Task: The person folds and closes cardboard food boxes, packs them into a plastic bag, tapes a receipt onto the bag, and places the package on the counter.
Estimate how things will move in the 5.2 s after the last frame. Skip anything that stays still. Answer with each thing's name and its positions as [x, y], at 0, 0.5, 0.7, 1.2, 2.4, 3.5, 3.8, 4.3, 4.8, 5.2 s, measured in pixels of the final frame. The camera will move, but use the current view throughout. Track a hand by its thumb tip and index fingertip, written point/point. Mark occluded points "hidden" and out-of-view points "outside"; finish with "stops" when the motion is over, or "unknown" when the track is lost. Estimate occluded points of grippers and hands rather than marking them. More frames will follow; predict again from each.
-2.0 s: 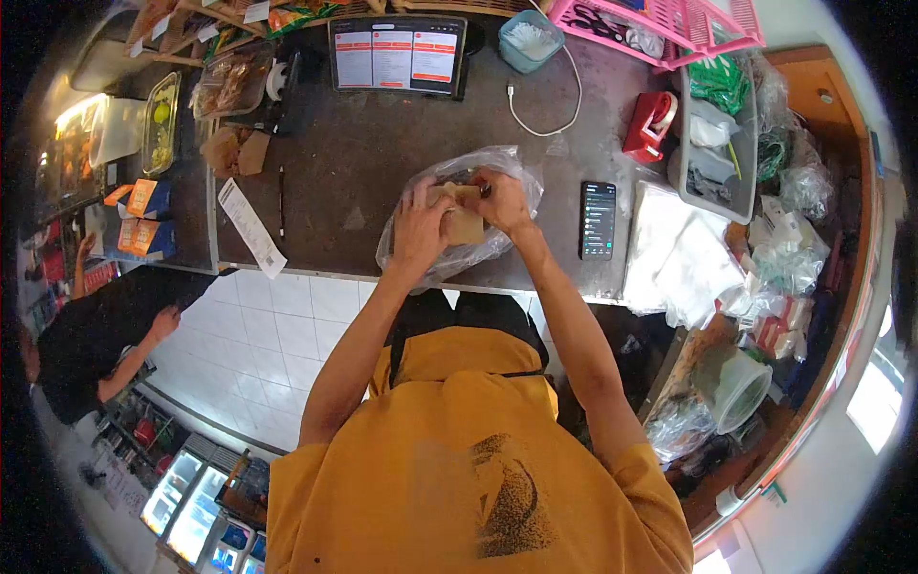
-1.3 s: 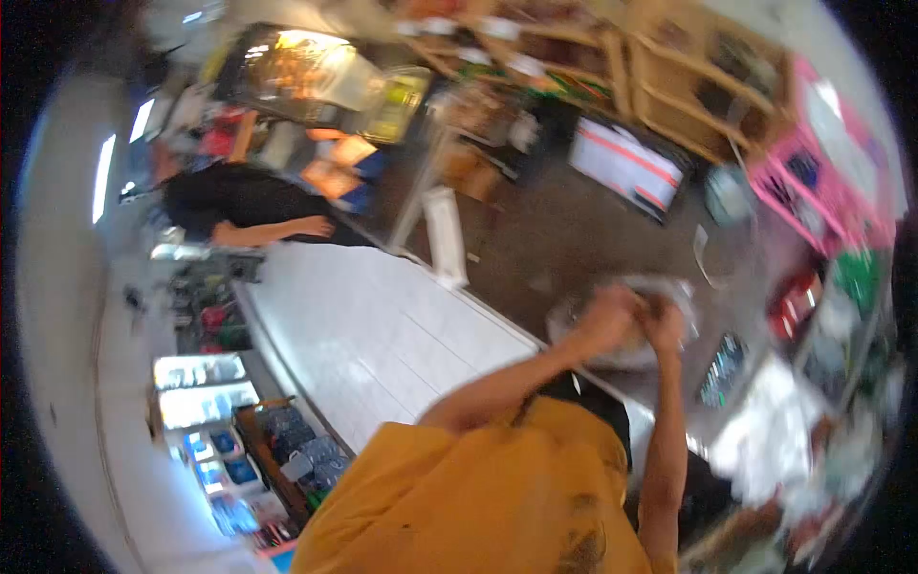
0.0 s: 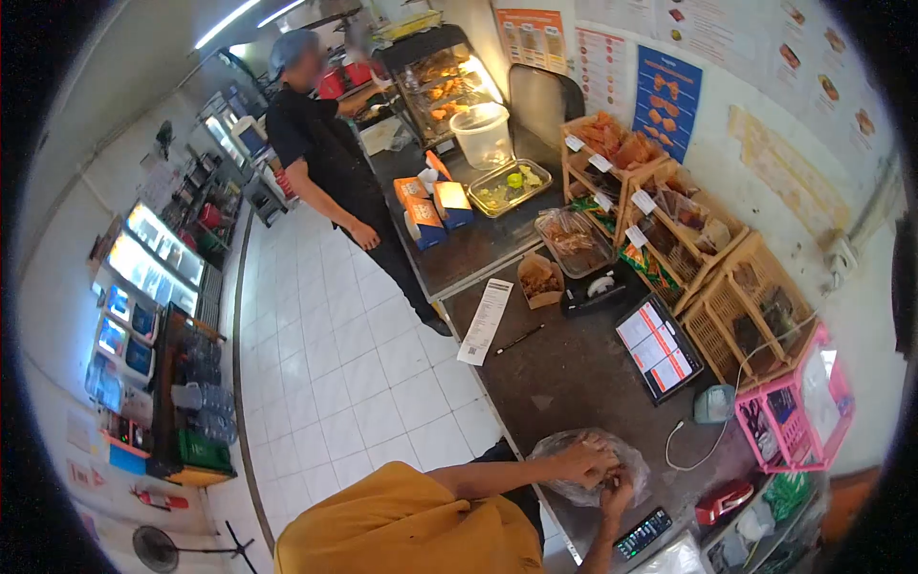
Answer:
brown cardboard food box with folding flaps: [597, 462] [594, 461] [595, 463] [593, 454] [590, 450] [590, 440] [591, 440] [594, 431] [597, 420] [596, 421]
left hand: [597, 474]/[612, 457] [603, 481]/[614, 464] [602, 484]/[611, 473] [596, 479]/[611, 469] [595, 478]/[615, 462] [581, 473]/[603, 465] [581, 473]/[597, 465] [582, 463]/[591, 455] [580, 449]/[588, 444] [585, 444]/[582, 441]
right hand: [606, 477]/[610, 472] [608, 480]/[613, 469] [611, 482]/[615, 473] [610, 480]/[613, 476] [602, 470]/[608, 461] [603, 461]/[609, 450] [607, 458]/[610, 454] [605, 449]/[608, 450] [598, 442]/[600, 442] [592, 435]/[605, 438]

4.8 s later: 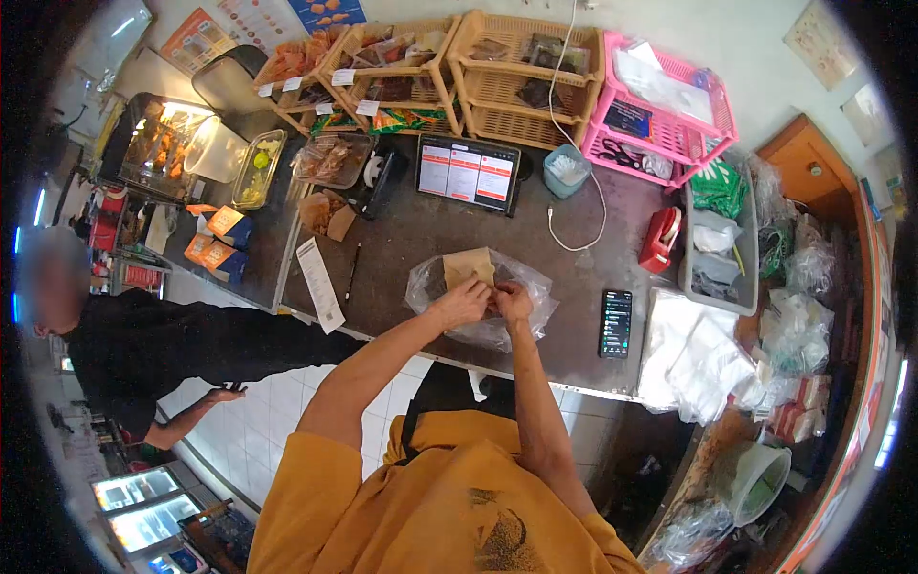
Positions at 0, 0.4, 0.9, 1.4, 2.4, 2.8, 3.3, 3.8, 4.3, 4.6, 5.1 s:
left hand: [476, 308]/[479, 298] [475, 301]/[471, 301] [465, 298]/[460, 297] [465, 295]/[457, 296] [464, 296]/[455, 296] [450, 300]/[442, 300] [459, 297]/[455, 295] stops
right hand: [491, 287]/[495, 286] [476, 288]/[492, 280] [472, 288]/[495, 263] stops

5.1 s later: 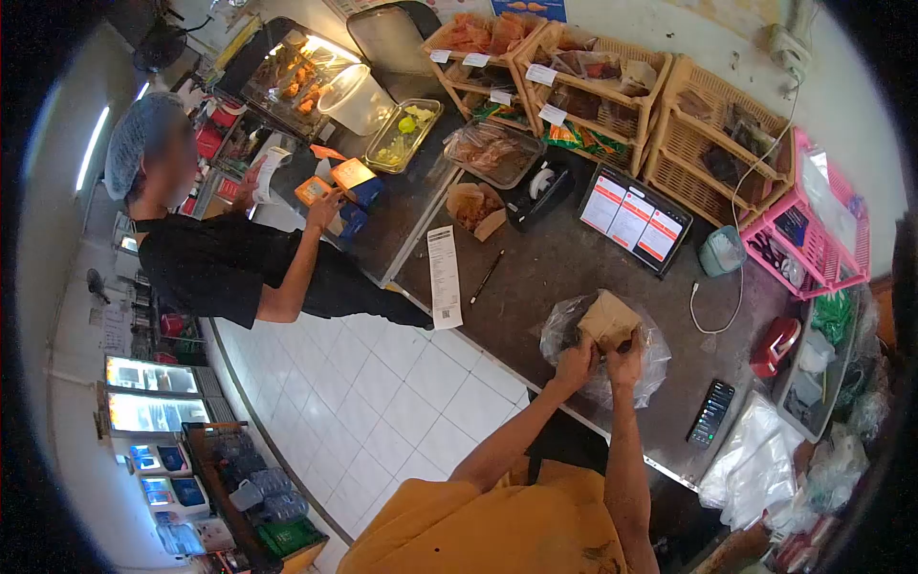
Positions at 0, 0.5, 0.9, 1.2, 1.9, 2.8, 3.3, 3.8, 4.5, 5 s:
brown cardboard food box with folding flaps: [608, 321] [597, 331] [591, 326] [594, 322] [598, 320] [599, 323] [599, 323] [592, 320] stops
strip of clear tape: [608, 312] [610, 301] [574, 273] [518, 302] hidden hidden hidden hidden hidden hidden
left hand: [593, 349]/[587, 338] [609, 274]/[612, 282] [562, 265]/[564, 267] [519, 307]/[519, 304] [583, 323]/[591, 317] [585, 321]/[594, 315] [593, 312]/[598, 308] [583, 321]/[576, 306] [544, 304]/[544, 299] [463, 199]/[467, 188]
right hand: [602, 339]/[630, 326] [601, 353]/[621, 329] [595, 348]/[617, 317] [581, 343]/[620, 311] [598, 333]/[613, 327] [597, 333]/[606, 326] [593, 338]/[597, 329] [598, 327]/[618, 320] [591, 325]/[601, 320] [556, 276]/[564, 276]

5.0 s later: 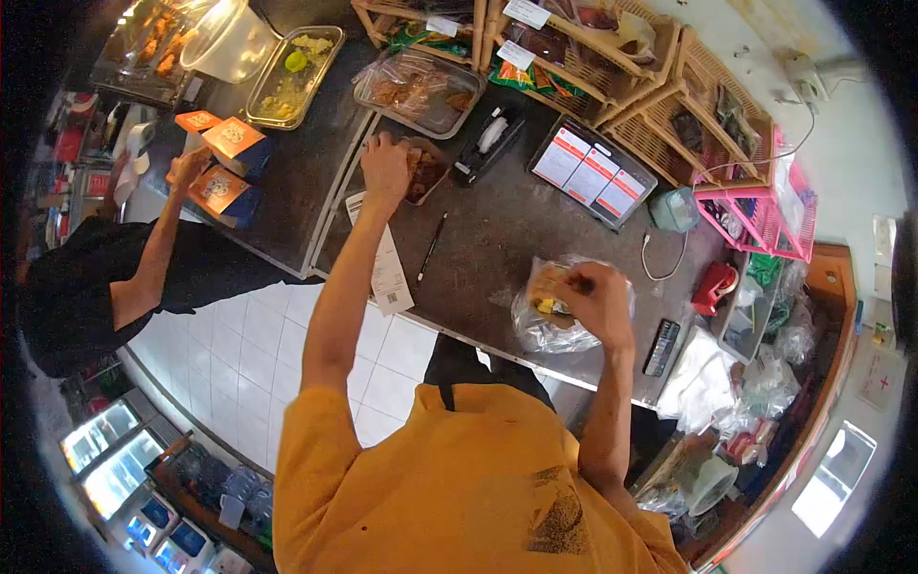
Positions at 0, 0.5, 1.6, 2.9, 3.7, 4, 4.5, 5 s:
left hand: [398, 163]/[402, 148] [362, 237]/[364, 228] [558, 358]/[578, 358] [554, 308]/[554, 286] [545, 300]/[544, 276] [545, 302]/[545, 283] [550, 307]/[555, 293] [563, 284]/[572, 263]
right hand: [562, 283]/[567, 279] [434, 246]/[438, 209] [573, 388]/[571, 386] [597, 441]/[597, 441] [600, 341]/[603, 328] [565, 310]/[570, 299] [580, 293]/[582, 282] [588, 296]/[598, 289]

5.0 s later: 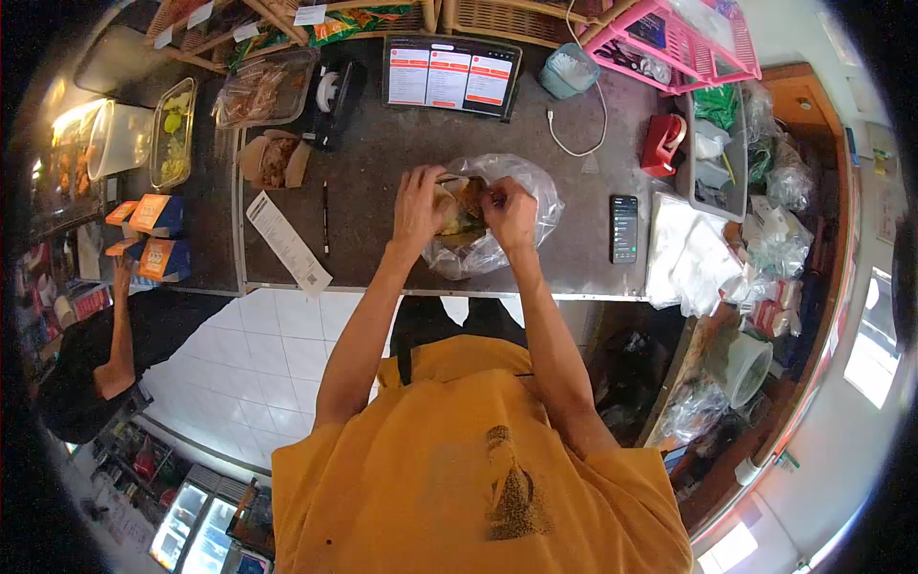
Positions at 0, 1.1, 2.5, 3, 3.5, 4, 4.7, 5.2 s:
open cardboard food box with chicken: [274, 161] [274, 161] [274, 161] [274, 161] [274, 161] [272, 161] [260, 193] [261, 190]
left hand: [444, 197]/[440, 172] [453, 200]/[452, 197] [450, 201]/[457, 196] [452, 203]/[461, 199] [448, 202]/[447, 175] [248, 229]/[229, 229] [248, 226]/[248, 221] [244, 235]/[252, 229]
right hand: [483, 199]/[492, 187] [467, 218]/[472, 212] [469, 208]/[474, 209] [471, 206]/[475, 204] [475, 207]/[493, 201] [280, 167]/[304, 165] [259, 160]/[265, 145] [282, 174]/[287, 157]

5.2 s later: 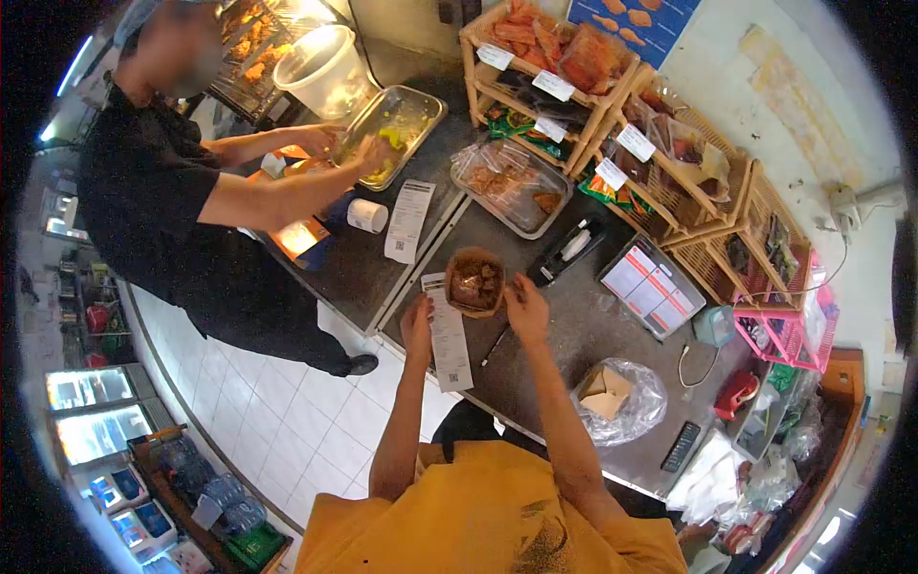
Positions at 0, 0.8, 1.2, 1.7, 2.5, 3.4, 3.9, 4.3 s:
small clear sauce packet: hidden hidden hidden hidden hidden hidden [474, 271] [435, 284]
translucent white plastic tub: [326, 73] [326, 73] [326, 73] [326, 73] [309, 103] [341, 71] [337, 62] [337, 62]
left hand: [424, 300]/[426, 296] [394, 311]/[379, 303] [400, 259]/[393, 251] [322, 55]/[318, 58] [318, 113]/[324, 117] [359, 57]/[354, 62] [472, 278]/[465, 264] [442, 281]/[429, 269]
right hand: [510, 288]/[518, 275] [563, 324]/[565, 323] [541, 326]/[545, 323] [541, 338]/[545, 335] [534, 362]/[537, 361] [530, 323]/[540, 317] [541, 334]/[549, 323] [525, 310]/[532, 304]

